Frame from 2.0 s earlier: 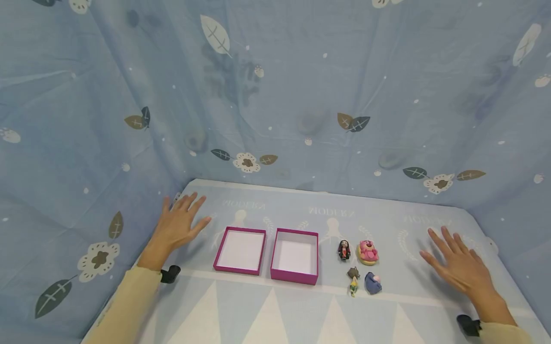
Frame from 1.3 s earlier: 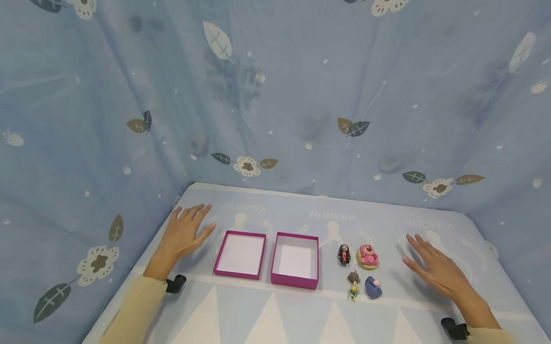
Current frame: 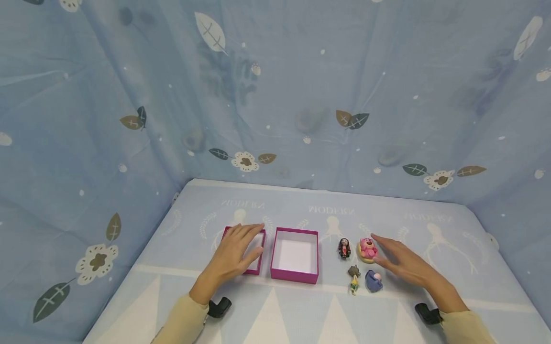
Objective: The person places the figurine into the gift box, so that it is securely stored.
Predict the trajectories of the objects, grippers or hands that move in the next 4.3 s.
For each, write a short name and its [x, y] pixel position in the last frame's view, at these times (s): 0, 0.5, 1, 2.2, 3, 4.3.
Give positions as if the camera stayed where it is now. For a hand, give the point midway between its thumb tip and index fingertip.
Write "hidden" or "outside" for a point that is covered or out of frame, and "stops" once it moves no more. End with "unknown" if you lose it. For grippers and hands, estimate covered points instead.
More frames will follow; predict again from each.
pink bear figurine on a yellow base: [367, 249] [367, 249] [367, 249] [368, 250] [370, 246] [341, 240]
left hand: [261, 238] [270, 245] [278, 252] stops
right hand: [372, 248] [368, 249] [368, 252] [366, 252] [367, 246] [338, 242]

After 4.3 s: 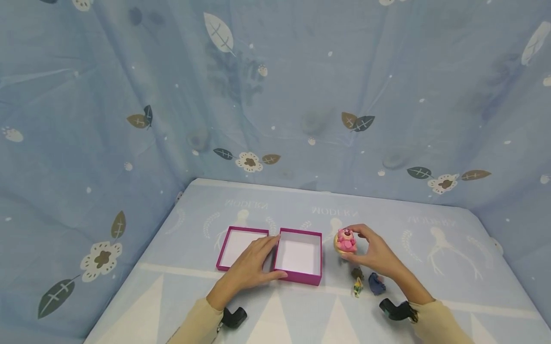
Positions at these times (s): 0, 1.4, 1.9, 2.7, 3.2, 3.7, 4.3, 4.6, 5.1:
pink bear figurine on a yellow base: [345, 242] [321, 238] [318, 239] [313, 241] [311, 242] [308, 246] stops
right hand: [342, 244] [317, 240] [314, 240] [309, 243] [307, 244] [305, 248] stops

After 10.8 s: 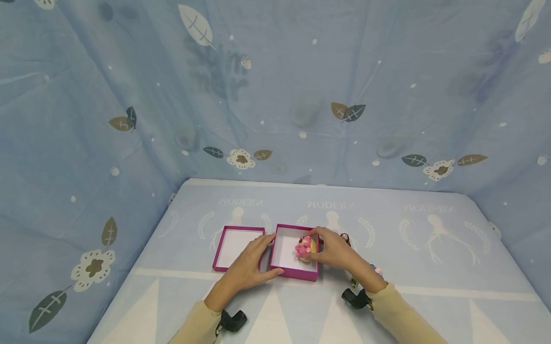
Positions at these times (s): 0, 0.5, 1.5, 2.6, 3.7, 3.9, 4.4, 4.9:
right hand: [303, 248] [301, 246] [317, 241] [373, 259] [364, 277] [366, 276] stops

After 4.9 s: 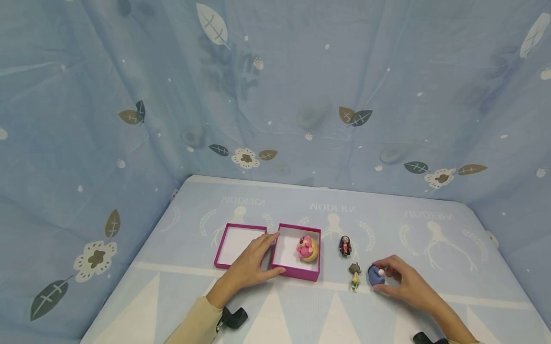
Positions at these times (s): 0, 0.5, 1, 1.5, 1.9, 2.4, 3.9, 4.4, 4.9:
blue figurine with a pink tip: [376, 275] [376, 270] [373, 263] [361, 253] [341, 246] [328, 247] [306, 248] [303, 255] [303, 258]
right hand: [371, 278] [371, 271] [368, 265] [356, 255] [336, 249] [322, 249] [303, 252] [301, 260] [300, 262]

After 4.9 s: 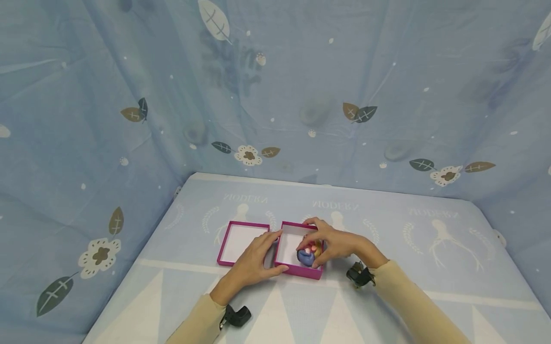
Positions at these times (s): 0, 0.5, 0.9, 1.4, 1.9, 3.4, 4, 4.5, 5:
right hand: [303, 260] [304, 262] [305, 263] [305, 263] [304, 259] [355, 233] [348, 240] [348, 244] [348, 247]

